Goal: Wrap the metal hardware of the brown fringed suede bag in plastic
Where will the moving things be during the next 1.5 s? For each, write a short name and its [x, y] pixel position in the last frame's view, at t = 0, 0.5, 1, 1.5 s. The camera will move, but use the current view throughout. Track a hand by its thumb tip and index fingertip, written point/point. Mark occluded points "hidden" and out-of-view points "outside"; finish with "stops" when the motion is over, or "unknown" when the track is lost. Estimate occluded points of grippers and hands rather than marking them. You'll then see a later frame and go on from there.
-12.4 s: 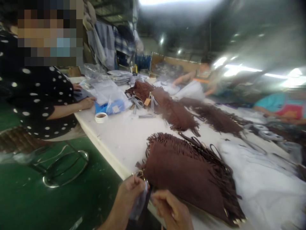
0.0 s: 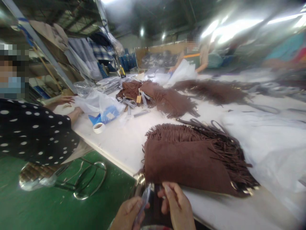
clear plastic wrap on bag strap: [143, 204] [144, 195] [145, 191] [145, 195]
left hand: [144, 199]/[146, 210] [151, 195]/[150, 197] [149, 192]/[149, 203] [149, 193]/[150, 202]
right hand: [167, 184]/[162, 190] [157, 188]/[152, 193] [148, 188]/[147, 192] [149, 188]/[148, 197]

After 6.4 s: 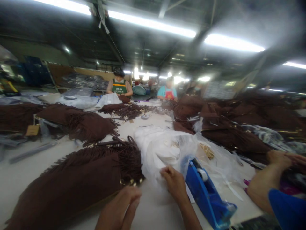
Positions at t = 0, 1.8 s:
left hand: [141, 196]/[148, 192] [153, 171]/[156, 165]

